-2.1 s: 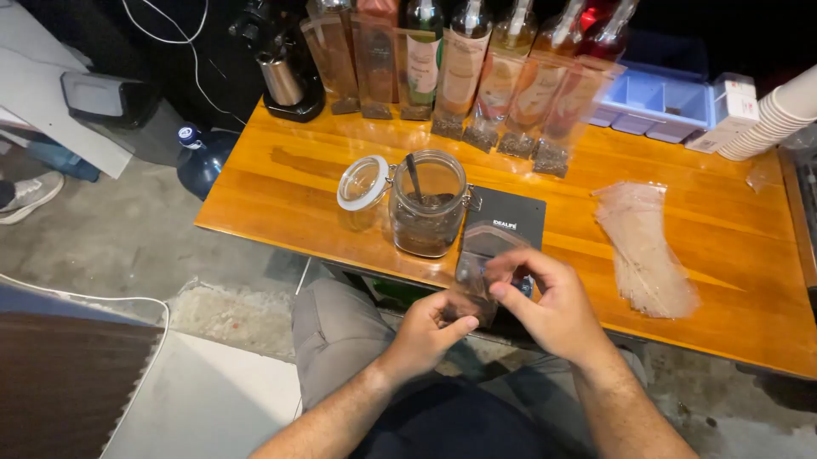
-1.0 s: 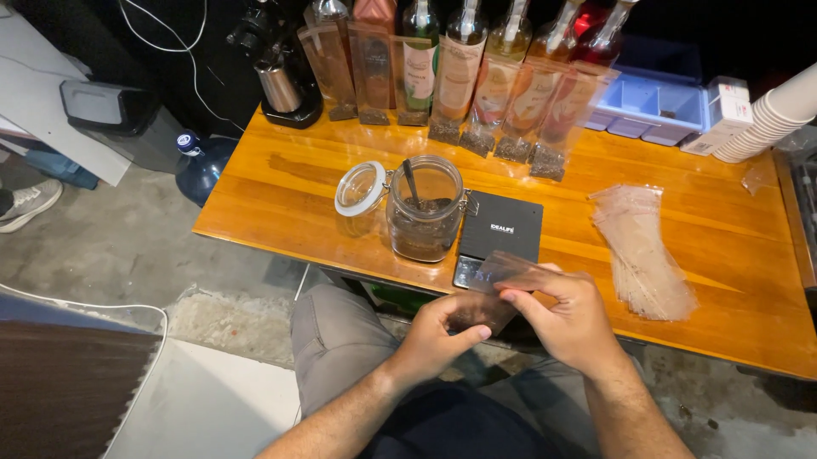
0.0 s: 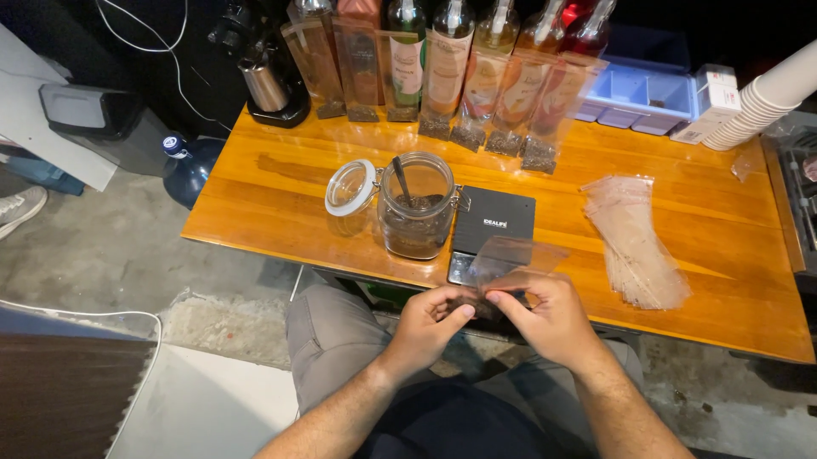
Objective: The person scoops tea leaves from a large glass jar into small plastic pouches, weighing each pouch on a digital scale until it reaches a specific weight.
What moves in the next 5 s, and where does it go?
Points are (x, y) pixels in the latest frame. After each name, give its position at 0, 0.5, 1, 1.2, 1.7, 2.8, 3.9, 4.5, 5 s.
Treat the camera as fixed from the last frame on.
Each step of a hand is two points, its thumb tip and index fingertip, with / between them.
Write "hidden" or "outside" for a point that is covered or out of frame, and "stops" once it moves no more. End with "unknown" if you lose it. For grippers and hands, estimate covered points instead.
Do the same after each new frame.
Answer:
clear plastic tea pouch: (506, 274) (495, 292) (493, 293) (494, 286) (551, 216) (537, 213) (542, 145) (407, 101) (404, 85)
left hand: (475, 306)/(480, 292) (484, 314)/(479, 311) (486, 319)/(485, 315) (486, 318)/(484, 306) (417, 292)/(421, 305) (407, 305)/(403, 275) (407, 304)/(407, 275) stops
right hand: (490, 293)/(484, 290) (483, 304)/(480, 308) (481, 303)/(477, 301) (488, 297)/(480, 299) (537, 235)/(536, 229) (577, 240)/(580, 237) (551, 161)/(541, 147) (418, 103)/(411, 88) (424, 82)/(417, 60)

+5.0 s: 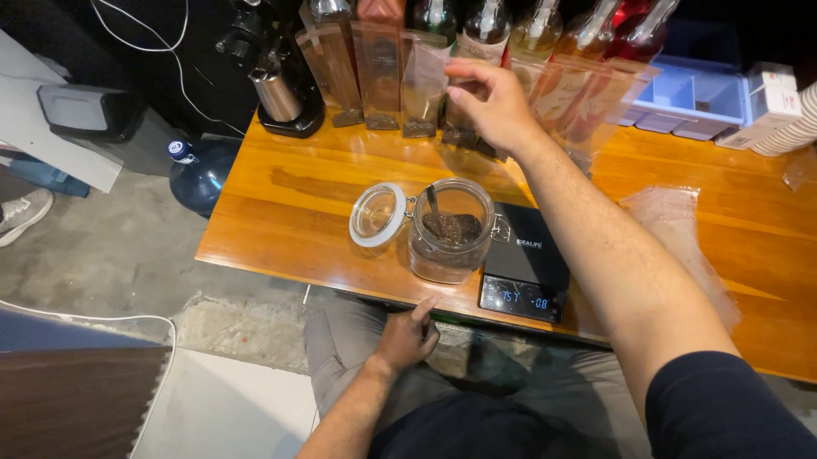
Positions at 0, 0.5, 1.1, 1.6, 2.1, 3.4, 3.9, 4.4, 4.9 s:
left hand: (429, 327)/(432, 297) (425, 325)/(428, 298) (419, 318)/(411, 286) (425, 337)/(434, 289) (427, 336)/(428, 284) stops
right hand: (451, 93)/(444, 69) (647, 244)/(647, 231) (611, 405)/(614, 396) (659, 398)/(667, 394) (759, 326)/(770, 322) (752, 309)/(762, 312) (748, 309)/(756, 311) (747, 310)/(754, 310) (743, 315)/(750, 311)

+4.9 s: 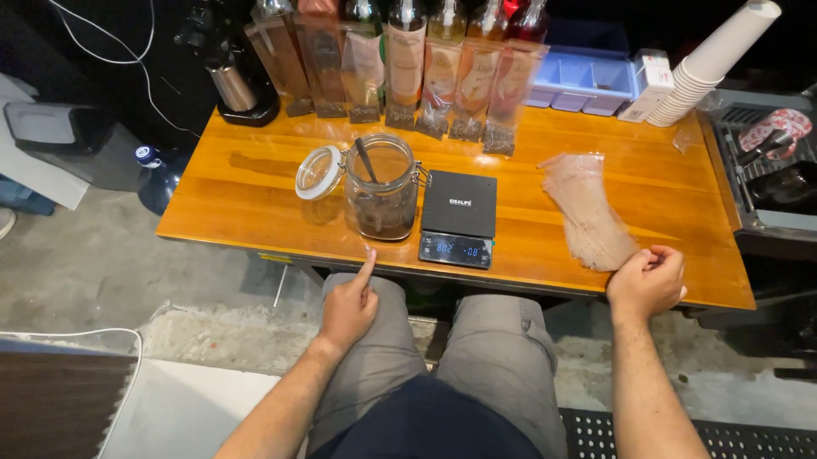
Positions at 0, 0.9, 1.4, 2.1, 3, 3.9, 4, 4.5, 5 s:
clear plastic tea pouch: hidden hidden hidden hidden (595, 214) (604, 208) (603, 205) (576, 207) (462, 272)
left hand: (367, 295)/(373, 250) (368, 291)/(372, 251) (371, 293)/(372, 268) (374, 291)/(376, 269) (404, 313)/(385, 320) (443, 320)/(432, 325) (437, 312)/(435, 315) (453, 291)/(463, 294) (455, 238)/(468, 240)
right hand: (649, 259)/(654, 254) (647, 256)/(652, 252) (648, 261)/(650, 257) (649, 262)/(651, 260) (635, 239)/(643, 241) (644, 228)/(640, 226) (656, 226)/(655, 223) (620, 242)/(619, 239) (485, 298)/(486, 294)

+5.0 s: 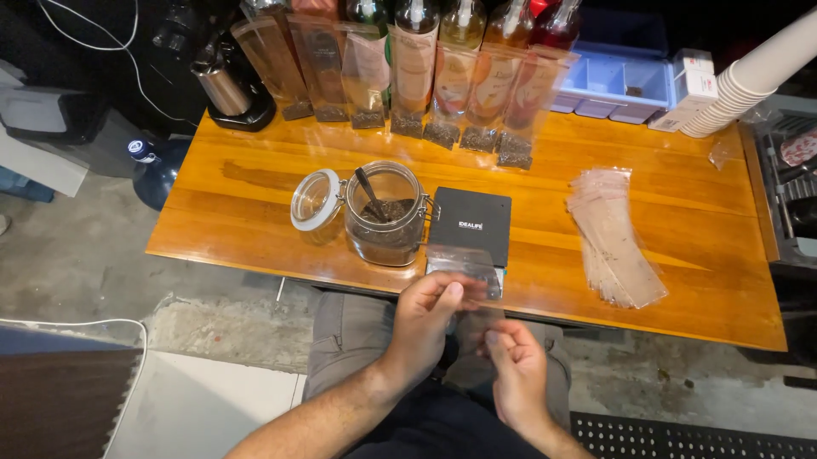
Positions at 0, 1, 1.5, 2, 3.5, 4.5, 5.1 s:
clear plastic tea pouch: (467, 306) (439, 303) (439, 306) (441, 301) (402, 293) stops
long metal spoon: (370, 194) (370, 194) (370, 194) (370, 194) (374, 194) (382, 203) (395, 191)
left hand: (461, 284)/(475, 285) (447, 297)/(458, 298) (452, 308)/(442, 307) (444, 306)/(457, 301) (419, 312)/(413, 302) stops
right hand: (491, 335)/(492, 329) (457, 351)/(457, 357) (463, 351)/(460, 365) (458, 349)/(457, 359) (368, 193)/(371, 184) (373, 197)/(375, 198) (389, 171)/(394, 185)

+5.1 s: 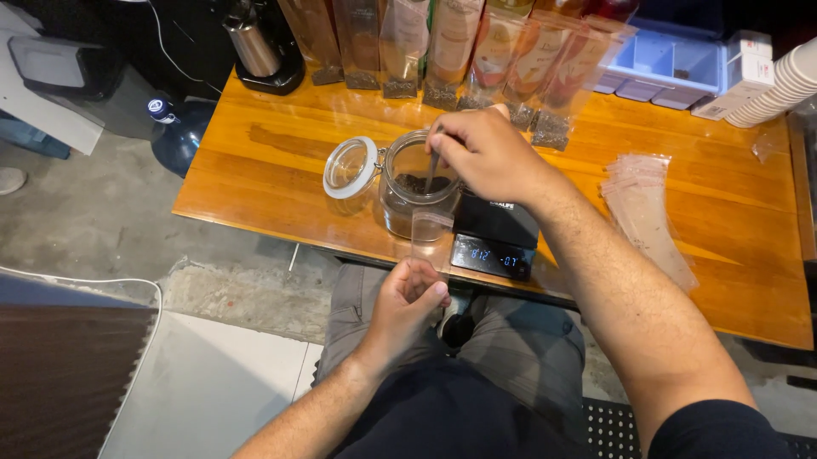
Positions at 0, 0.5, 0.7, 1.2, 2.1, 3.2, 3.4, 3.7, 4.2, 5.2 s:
clear plastic tea pouch: (428, 265) (433, 262) (432, 260) (431, 261) (434, 261) (429, 258) (430, 257) (430, 260) (434, 261) (456, 277)
long metal spoon: (433, 163) (479, 135) (487, 131) (487, 131) (486, 175) (442, 147) (465, 137) (475, 134) (490, 126) (450, 130)
left hand: (444, 286)/(435, 275) (449, 284)/(442, 278) (447, 281)/(440, 276) (445, 279)/(438, 276) (449, 281)/(442, 273) (444, 283)/(437, 267) (443, 279)/(439, 267) (443, 277)/(438, 268) (446, 279)/(442, 268) (460, 299)/(457, 278)
right hand: (431, 141)/(434, 156) (519, 100)/(503, 106) (528, 99)/(513, 103) (535, 101)/(519, 99) (524, 127)/(506, 141) (462, 112)/(448, 125) (502, 101)/(484, 105) (519, 100)/(501, 103) (543, 89)/(526, 89) (489, 90)/(474, 101)

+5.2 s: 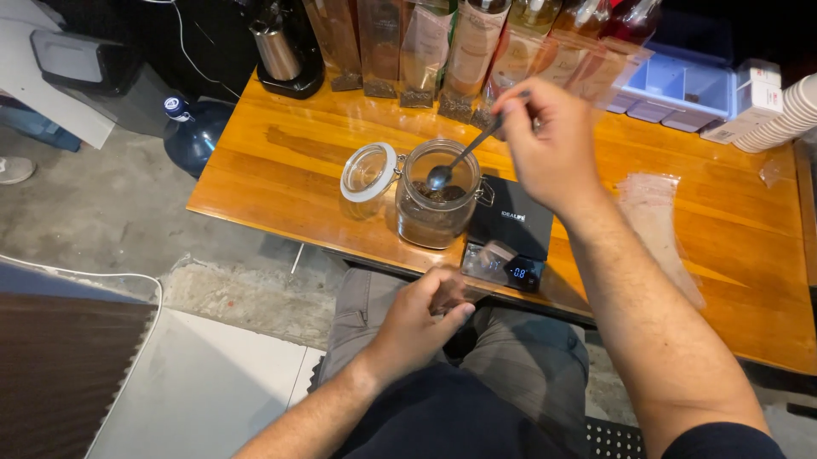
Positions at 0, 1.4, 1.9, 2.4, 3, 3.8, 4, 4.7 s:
clear plastic tea pouch: (467, 286) (446, 272) (445, 270) (442, 273) (494, 280) (513, 257) (512, 250) (606, 223)
long metal spoon: (477, 140) (523, 146) (513, 174) (469, 188) stops
left hand: (470, 308)/(467, 286) (456, 289)/(454, 271) (457, 290)/(455, 272) (454, 291)/(451, 272) (477, 289)/(507, 281) (507, 324)/(513, 306) (500, 319)/(501, 295) (469, 293)/(496, 334)
right hand: (510, 104)/(495, 114) (570, 110)/(553, 109) (552, 129)/(534, 137) (510, 132)/(501, 106) (516, 259)/(516, 259) (553, 234)/(562, 240) (521, 258)/(517, 247) (576, 233)/(573, 231)

